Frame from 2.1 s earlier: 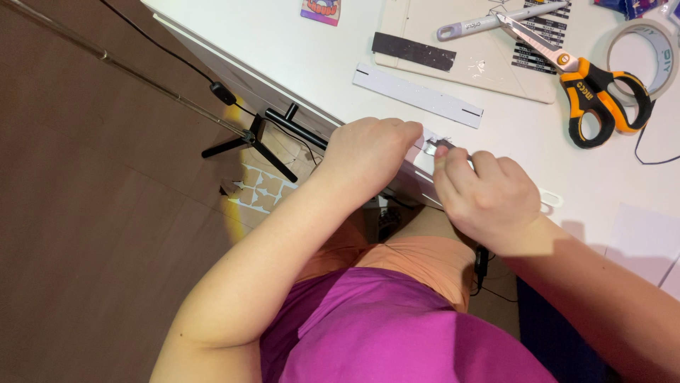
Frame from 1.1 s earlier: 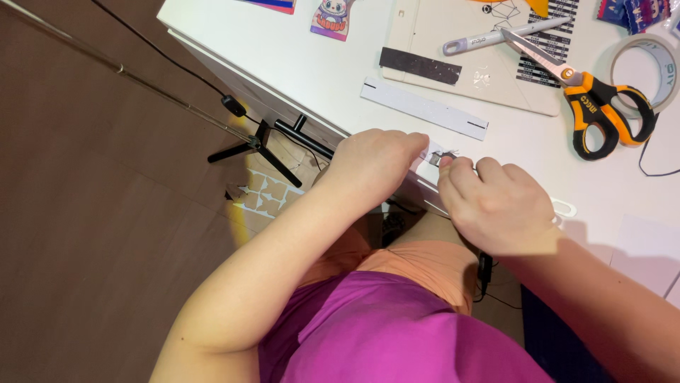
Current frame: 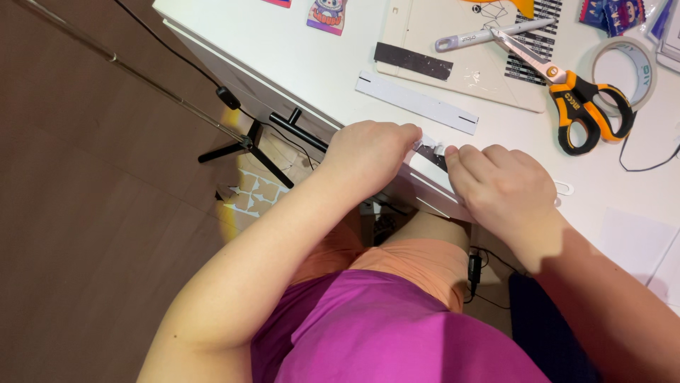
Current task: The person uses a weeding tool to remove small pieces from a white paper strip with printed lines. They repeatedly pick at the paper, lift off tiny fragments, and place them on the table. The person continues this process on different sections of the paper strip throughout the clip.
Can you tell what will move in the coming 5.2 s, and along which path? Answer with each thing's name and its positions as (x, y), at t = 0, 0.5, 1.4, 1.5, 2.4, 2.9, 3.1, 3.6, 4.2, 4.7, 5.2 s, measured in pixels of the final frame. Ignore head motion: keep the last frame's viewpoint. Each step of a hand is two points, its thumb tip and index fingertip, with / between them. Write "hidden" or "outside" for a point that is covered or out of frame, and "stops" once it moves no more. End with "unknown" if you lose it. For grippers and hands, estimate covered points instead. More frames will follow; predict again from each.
metal tweezers: (499, 168) (490, 155) (490, 160) (492, 154) (485, 150) (485, 155) (487, 151) (495, 153) (483, 154) (495, 178) (499, 181)
white backing paper scrap: (423, 144) (421, 140) (420, 141) (420, 141) (421, 144) (419, 142) (421, 143) (420, 143) (417, 139) (417, 131) (416, 131)
left hand: (401, 152)/(398, 154) (400, 155)/(398, 155) (399, 156)/(397, 155) (401, 153)/(398, 154) (406, 147)/(401, 149) (407, 145)/(405, 147) (407, 143)/(407, 144) (407, 143)/(408, 143) (410, 144)/(409, 143) (413, 147)/(409, 147) (407, 123)/(403, 130)
right hand: (456, 151)/(457, 154) (451, 152)/(442, 140) (439, 142)/(443, 148) (441, 144)/(440, 139) (450, 152)/(439, 143) (442, 147)/(441, 136) (462, 154)/(441, 135) (445, 143)/(445, 141) (436, 142)/(440, 143) (454, 166)/(452, 159) (462, 168)/(456, 160)

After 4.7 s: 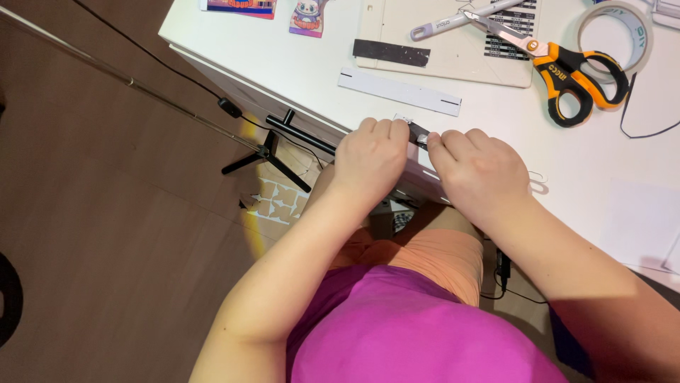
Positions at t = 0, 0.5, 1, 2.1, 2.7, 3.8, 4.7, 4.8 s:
metal tweezers: (480, 157) (484, 159) (474, 148) (475, 141) (464, 137) (460, 123) (453, 110) (462, 112)
black speckled strip: (421, 136) (420, 137) (415, 141) (430, 147) (407, 133) (407, 129) (409, 127) (416, 129)
left hand: (398, 135)/(395, 136) (387, 112)/(387, 120) (381, 135)/(387, 122) (403, 177)/(416, 143) (408, 179)/(407, 168) (405, 179)/(417, 146) stops
right hand: (439, 150)/(438, 143) (446, 151)/(441, 143) (439, 148)/(429, 138) (443, 140)/(433, 121) (419, 135)/(418, 130) (419, 123)/(417, 116) (426, 126)/(409, 102) (431, 134)/(412, 106)

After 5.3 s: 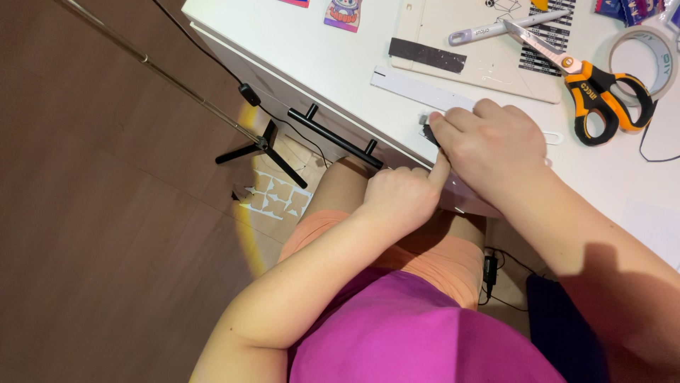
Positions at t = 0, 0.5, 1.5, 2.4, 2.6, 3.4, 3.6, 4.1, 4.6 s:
metal tweezers: (490, 129) (504, 144) (506, 153) (549, 188) (561, 210) (563, 149) (647, 157) stops
black speckled strip: (431, 132) (439, 131) (434, 129) (449, 132) stops
white backing paper scrap: hidden (435, 136) (435, 137) (477, 166) (493, 164) (480, 177) (496, 163) (525, 187) (496, 205)
left hand: (427, 186)/(441, 152) (424, 186)/(444, 151) (422, 184)/(442, 153) (491, 177)/(476, 139) (496, 171)/(491, 157) (480, 164)/(495, 154) (495, 160)/(504, 141) (533, 196)/(546, 160) (542, 179)/(563, 184)
right hand: (450, 125)/(442, 118) (458, 144)/(457, 143) (451, 145)/(452, 141) (501, 178)/(507, 147) (508, 189)/(514, 163) (516, 147)/(523, 131) (524, 151)/(540, 128) (530, 187)/(536, 173) (558, 182)/(562, 175)

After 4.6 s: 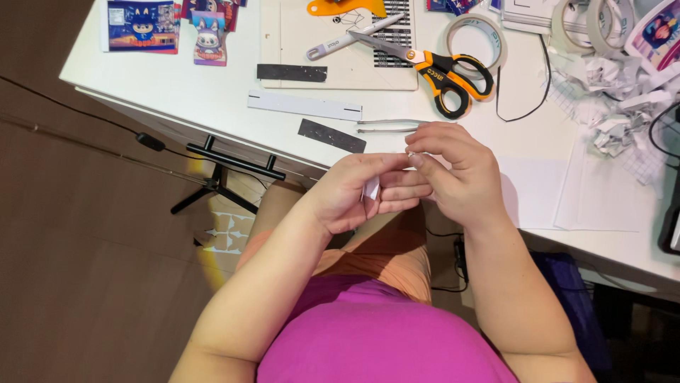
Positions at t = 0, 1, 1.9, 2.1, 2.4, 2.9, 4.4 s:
white backing paper scrap: (372, 188) (419, 115) (402, 137) (395, 135) (395, 141) (378, 144) (394, 128)
left hand: (396, 157)/(424, 157) (400, 72)/(416, 51) (414, 114)/(405, 67) (400, 102)/(400, 70) (397, 104)/(411, 79) (368, 106)/(386, 86) (392, 131)/(401, 116)
right hand: (408, 156)/(408, 149) (409, 179)/(421, 109) (401, 142)/(416, 127) (396, 137)/(407, 109) (398, 145)/(393, 120) (380, 163)/(384, 147) (393, 138)/(404, 133)

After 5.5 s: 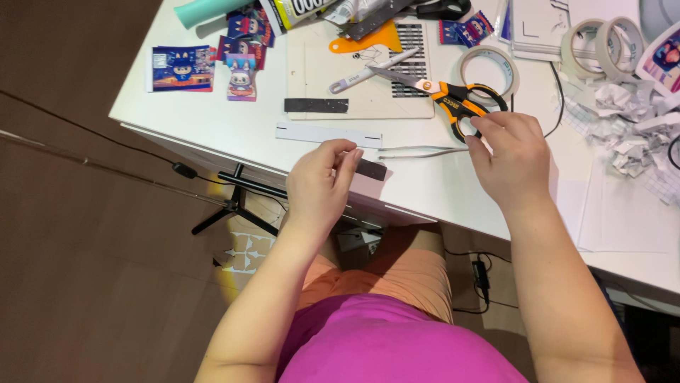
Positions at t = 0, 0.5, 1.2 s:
black speckled strip: (362, 166) (361, 167) (350, 182)
left hand: (357, 153)/(355, 148) (350, 152)/(354, 131) (330, 123)/(328, 99)
right hand: (473, 135)/(475, 120) (394, 163)/(408, 111) (365, 199)/(369, 187)

